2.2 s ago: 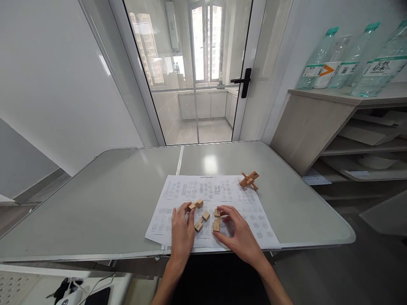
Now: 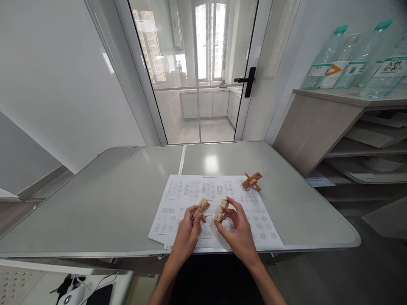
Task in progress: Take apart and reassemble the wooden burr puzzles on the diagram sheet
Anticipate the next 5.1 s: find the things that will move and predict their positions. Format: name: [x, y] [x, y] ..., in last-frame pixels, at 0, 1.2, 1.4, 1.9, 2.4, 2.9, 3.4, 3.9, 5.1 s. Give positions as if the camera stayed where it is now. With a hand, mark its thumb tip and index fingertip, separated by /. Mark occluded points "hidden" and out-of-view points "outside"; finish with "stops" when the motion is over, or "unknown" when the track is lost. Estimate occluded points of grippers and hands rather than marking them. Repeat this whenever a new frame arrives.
light wooden burr puzzle (base piece): [202, 208] [210, 221] [210, 222] [209, 223] [209, 224] [208, 223] [192, 211] [193, 214] [211, 223]
light notched wooden piece: [221, 212] [211, 221] [211, 222] [211, 224] [211, 225] [208, 219] [189, 207] [190, 208] hidden
left hand: [201, 213]/[202, 208] [205, 215]/[207, 219] [208, 216]/[209, 220] [208, 218]/[209, 221] [208, 219]/[209, 224] [210, 219]/[207, 218] [188, 206]/[191, 208] [188, 208]/[193, 210] [207, 219]/[209, 212]
right hand: [217, 219]/[225, 200] [213, 231]/[210, 210] [211, 231]/[209, 211] [212, 232]/[208, 213] [212, 232]/[207, 213] [210, 232]/[209, 209] [207, 217]/[203, 200] [205, 211]/[201, 209] [216, 221]/[210, 214]

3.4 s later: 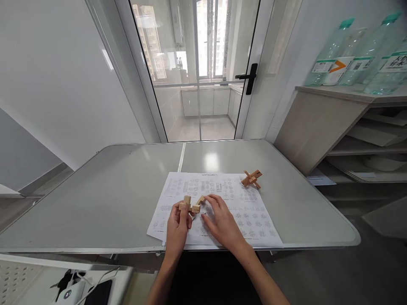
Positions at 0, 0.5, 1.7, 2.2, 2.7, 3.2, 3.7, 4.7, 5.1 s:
light wooden burr puzzle (base piece): [190, 208] [191, 211] [209, 221] [210, 220] [210, 221] [207, 219] [204, 218] [205, 219] [204, 225]
left hand: [186, 204]/[189, 205] [186, 205]/[192, 207] [205, 217]/[207, 210] [207, 220]/[209, 206] [215, 232]/[209, 203] [214, 230]/[207, 202] [210, 229]/[206, 205] [208, 231]/[208, 206] [215, 237]/[208, 207]
right hand: [206, 214]/[202, 198] [204, 208]/[199, 207] [215, 219]/[209, 211] [214, 220]/[213, 218] [213, 223]/[210, 219] [213, 224]/[211, 217] [209, 224]/[212, 208] [205, 230]/[210, 213] [211, 223]/[205, 217]

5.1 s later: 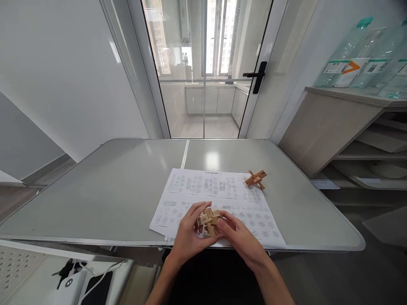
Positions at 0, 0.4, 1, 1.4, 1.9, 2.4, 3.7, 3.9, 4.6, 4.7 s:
light wooden burr puzzle (base piece): [209, 221] [211, 223] [207, 224] [209, 230] [248, 197] [260, 195] [256, 196] stops
left hand: [219, 234]/[213, 204] [221, 237]/[215, 211] [220, 245]/[216, 213] [221, 250]/[218, 213] [212, 226]/[206, 197] [212, 222]/[212, 205] [213, 217]/[214, 212] stops
right hand: [217, 219]/[210, 214] [217, 221]/[207, 217] [217, 220]/[208, 220] [215, 218]/[219, 238] [253, 196]/[249, 212] [264, 191]/[262, 211] [239, 211]/[245, 228] stops

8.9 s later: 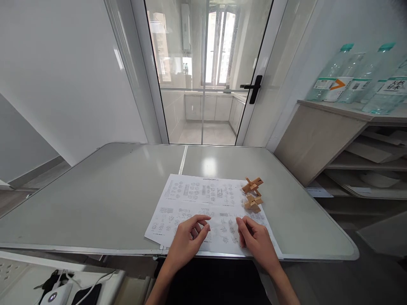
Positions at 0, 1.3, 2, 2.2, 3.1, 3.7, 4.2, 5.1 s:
right hand: [237, 218]/[242, 236] [237, 218]/[242, 237] [237, 219]/[242, 237] [236, 218]/[242, 237] [237, 219]/[242, 237] [237, 218]/[242, 237] [239, 217]/[244, 235] [252, 184]/[256, 197]

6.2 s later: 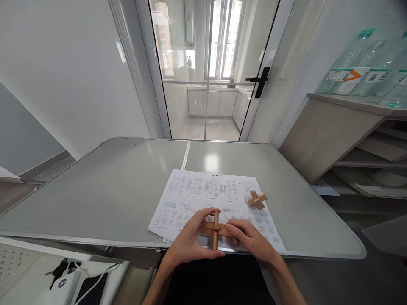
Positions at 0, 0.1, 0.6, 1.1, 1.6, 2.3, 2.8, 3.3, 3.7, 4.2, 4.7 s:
dark slotted wooden piece: hidden hidden hidden hidden hidden hidden [210, 229] [210, 233] [212, 236] [220, 235] [232, 217]
left hand: [225, 257]/[220, 211] [225, 257]/[219, 212] [225, 253]/[218, 210] [227, 253]/[217, 209] [226, 250]/[215, 211] [226, 252]/[216, 211] [225, 253]/[217, 213] [226, 259]/[220, 215] [223, 260]/[218, 213] [223, 254]/[217, 211] [222, 247]/[213, 207]
right hand: [226, 224]/[235, 244] [225, 223]/[234, 243] [225, 221]/[224, 231] [226, 221]/[222, 225] [225, 220]/[221, 224] [225, 219]/[222, 224] [224, 224]/[219, 224] [224, 228]/[221, 228] [225, 233]/[219, 232] [234, 231]/[227, 229] [239, 216]/[237, 216]

